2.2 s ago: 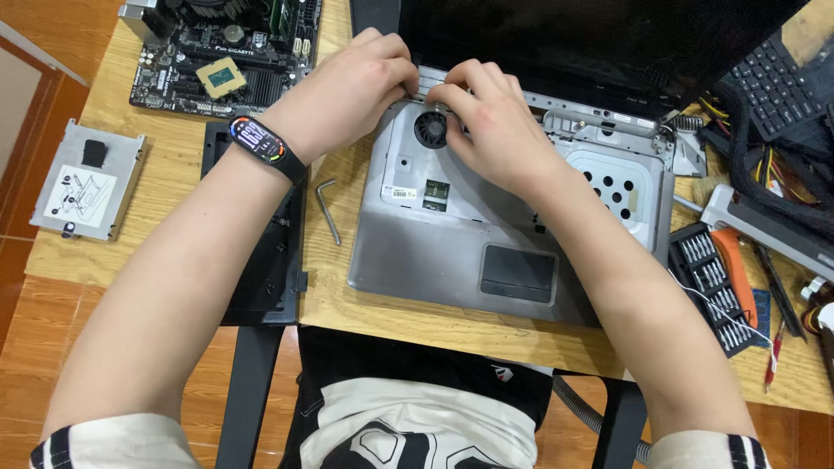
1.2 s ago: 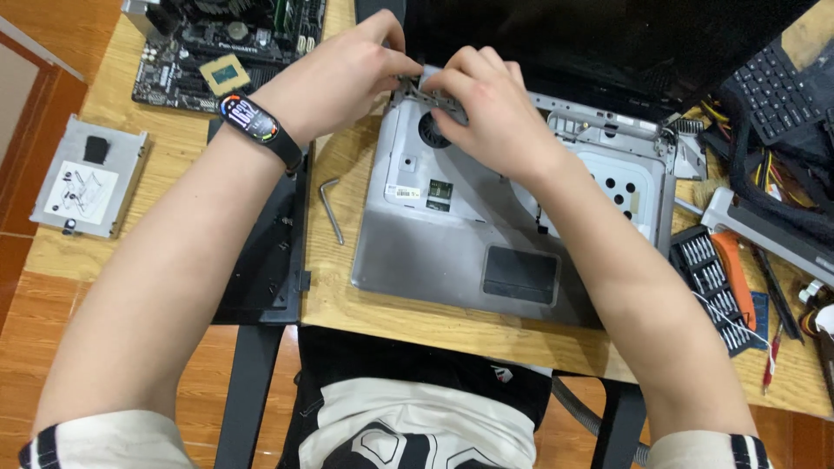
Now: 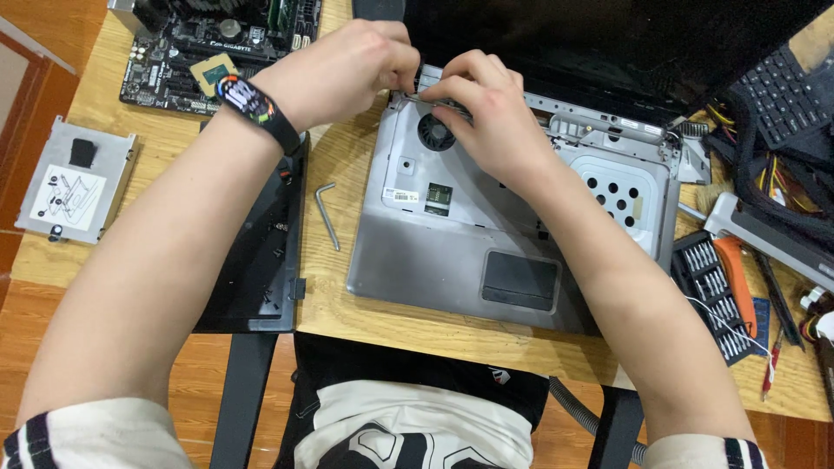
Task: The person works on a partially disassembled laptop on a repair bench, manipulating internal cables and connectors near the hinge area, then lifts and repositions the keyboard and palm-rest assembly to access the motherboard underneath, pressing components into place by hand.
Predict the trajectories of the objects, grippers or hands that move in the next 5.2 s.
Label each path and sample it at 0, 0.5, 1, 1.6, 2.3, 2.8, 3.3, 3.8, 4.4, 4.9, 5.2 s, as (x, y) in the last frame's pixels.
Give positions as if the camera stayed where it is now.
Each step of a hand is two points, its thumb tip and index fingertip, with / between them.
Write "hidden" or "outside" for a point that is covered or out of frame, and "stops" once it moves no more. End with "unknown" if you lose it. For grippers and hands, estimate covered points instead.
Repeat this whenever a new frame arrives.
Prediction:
left hand: (395, 81)/(405, 83) (386, 120)/(407, 83) (391, 115)/(408, 82) (424, 138)/(403, 87) (426, 139)/(404, 81) (420, 130)/(404, 97) (394, 118)/(386, 64) (390, 98)/(384, 82) (411, 59)/(388, 38) (402, 176)/(377, 120) (400, 233)/(369, 161)
right hand: (434, 117)/(428, 99) (437, 116)/(434, 100) (437, 111)/(435, 97) (436, 87)/(439, 66) (438, 88)/(444, 71) (433, 87)/(438, 66) (430, 87)/(437, 49) (436, 94)/(439, 62) (442, 90)/(444, 61) (673, 223)/(669, 195) (617, 315)/(641, 265)

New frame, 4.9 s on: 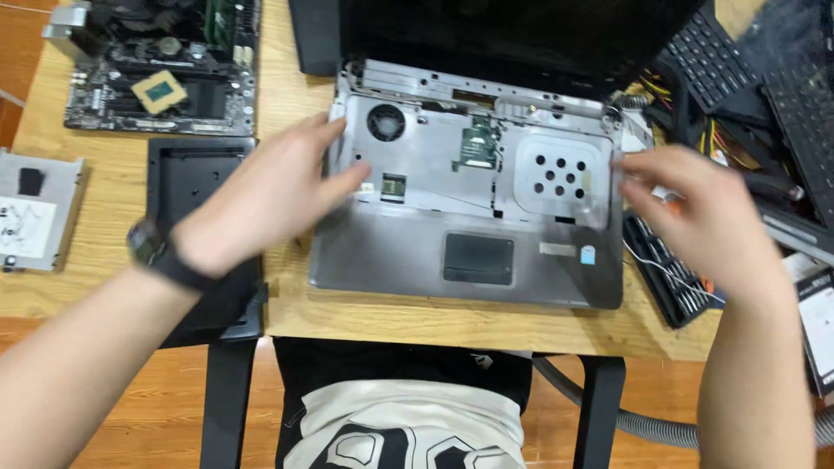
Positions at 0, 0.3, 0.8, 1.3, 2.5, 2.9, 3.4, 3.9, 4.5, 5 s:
black and white antenna wires: (662, 270) (662, 270) (662, 270) (662, 270) (662, 270) (774, 272) (722, 257) (731, 237) (758, 231) (750, 200)
left hand: (367, 171)/(340, 122) (370, 224)/(335, 161) (353, 209)/(336, 164) (350, 209)/(336, 162) (533, 321)/(578, 261) (539, 324)/(568, 267) (537, 322)/(571, 272) stops
right hand: (624, 189)/(619, 164) (587, 284)/(604, 234) (601, 258)/(623, 227) (626, 257)/(629, 229) (649, 141)/(642, 136) (624, 134)/(621, 132) (611, 125)/(617, 114) (623, 111)/(628, 101) (618, 125)/(620, 122) (619, 127)/(618, 111)

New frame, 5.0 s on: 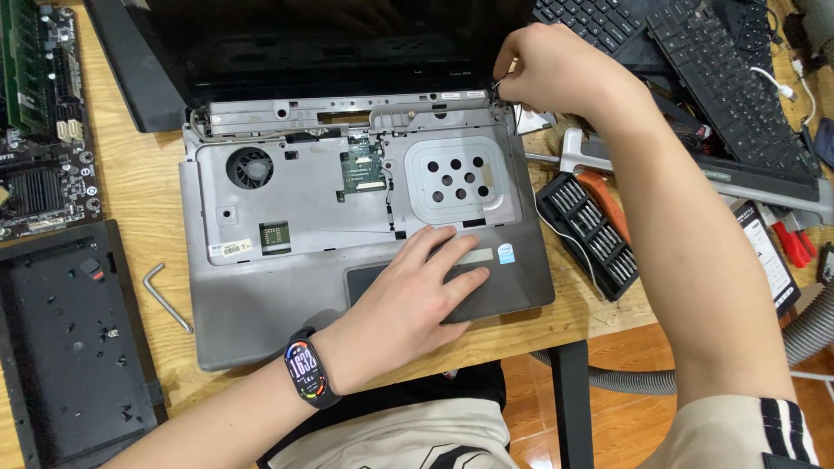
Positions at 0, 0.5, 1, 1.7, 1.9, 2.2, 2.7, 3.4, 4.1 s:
black and white antenna wires: (554, 231) (548, 230) (547, 221) (544, 124) (537, 124) (537, 121) (537, 120) (537, 138) (537, 143)
right hand: (512, 93)/(509, 76) (515, 90)/(513, 73) (527, 86)/(523, 58) (533, 71)/(527, 56) (534, 74)/(529, 58) (539, 75)/(536, 59) (539, 84)/(534, 73) (529, 92)/(525, 75) (530, 100)/(523, 87)

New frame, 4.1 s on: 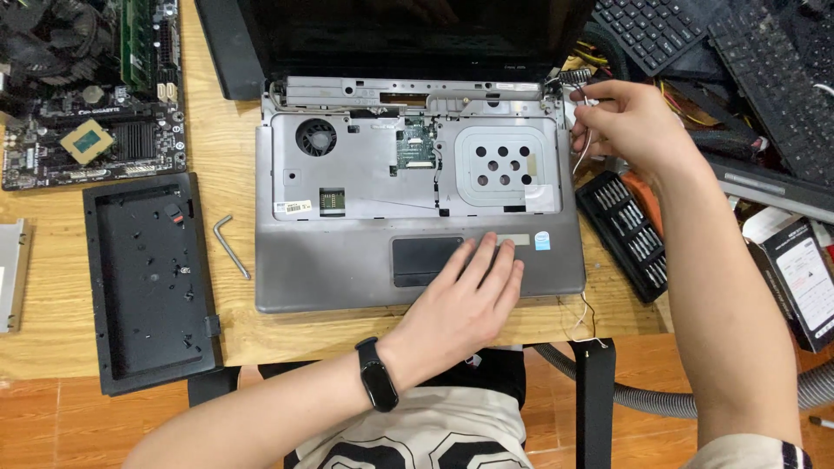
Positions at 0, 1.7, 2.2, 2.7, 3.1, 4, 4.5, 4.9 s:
black and white antenna wires: (584, 150) (593, 157) (598, 180) (628, 95) (595, 95) (410, 116) (411, 124) (415, 118)
right hand: (580, 109)/(575, 97) (585, 114)/(577, 104) (585, 120)/(572, 113) (649, 99)/(640, 101) (614, 99)/(621, 88) (542, 103)/(540, 90) (534, 98)/(541, 92) (533, 96)/(540, 93)

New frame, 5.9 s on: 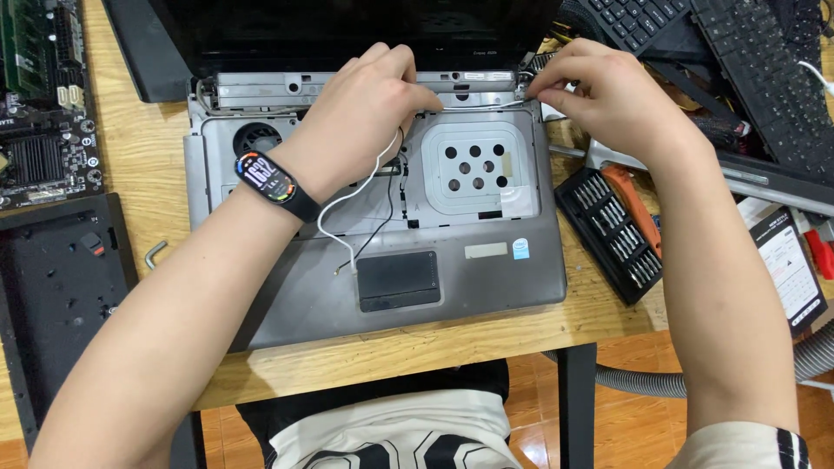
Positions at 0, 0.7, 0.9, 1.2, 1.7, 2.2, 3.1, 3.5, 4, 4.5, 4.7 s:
black and white antenna wires: (396, 138) (374, 142) (510, 98) (364, 130) (363, 121) (359, 119) (355, 126) (357, 123) (367, 128) (371, 124) (363, 163)
left hand: (403, 115)/(437, 105) (370, 106)/(420, 98) (480, 108)/(471, 102) (470, 99)/(478, 100) (489, 104)/(485, 100) (475, 103)/(484, 98) (461, 115)/(477, 94) (485, 103)/(483, 100) (491, 108)/(495, 108) (517, 104)/(511, 96) (523, 123)/(516, 120)
right hand: (540, 97)/(535, 92) (550, 89)/(538, 83) (549, 86)/(538, 70) (551, 87)/(539, 68) (556, 92)/(546, 76) (556, 129)/(529, 110) (568, 97)/(543, 88) (567, 98)/(543, 86) (555, 103)/(542, 86) stops

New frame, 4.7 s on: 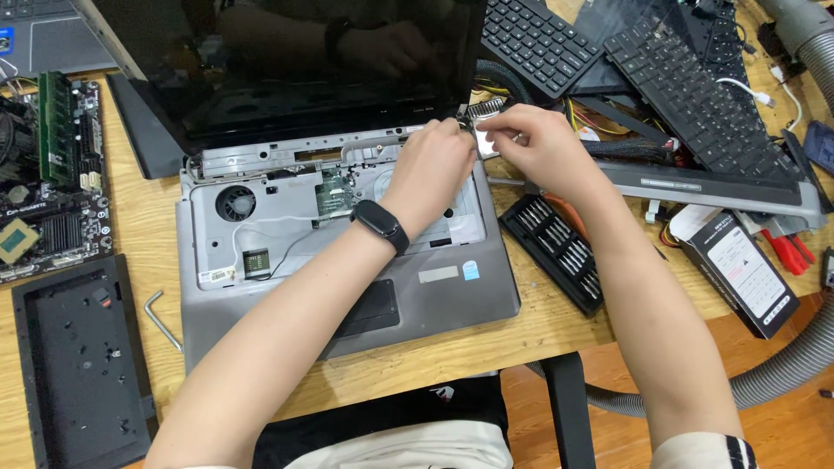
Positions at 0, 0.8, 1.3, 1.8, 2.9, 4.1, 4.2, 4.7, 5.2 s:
black and white antenna wires: (334, 206) (321, 226) (314, 221) (310, 217) (311, 222) (306, 226) (307, 222) (314, 214) (297, 224)
left hand: (470, 154)/(465, 153) (466, 164)/(469, 157) (444, 164)/(453, 154) (438, 149)/(437, 149) (432, 153)/(451, 142) (441, 145)/(435, 145) (439, 139)/(432, 142) (441, 135)/(432, 134) (427, 156)/(427, 156)
right hand: (493, 137)/(481, 123) (479, 142)/(468, 127) (483, 148)/(470, 131) (487, 165)/(470, 137) (481, 147)/(465, 131) (463, 142)/(465, 133) (461, 142)/(463, 132) (455, 133)/(461, 120) (458, 133)/(462, 124)

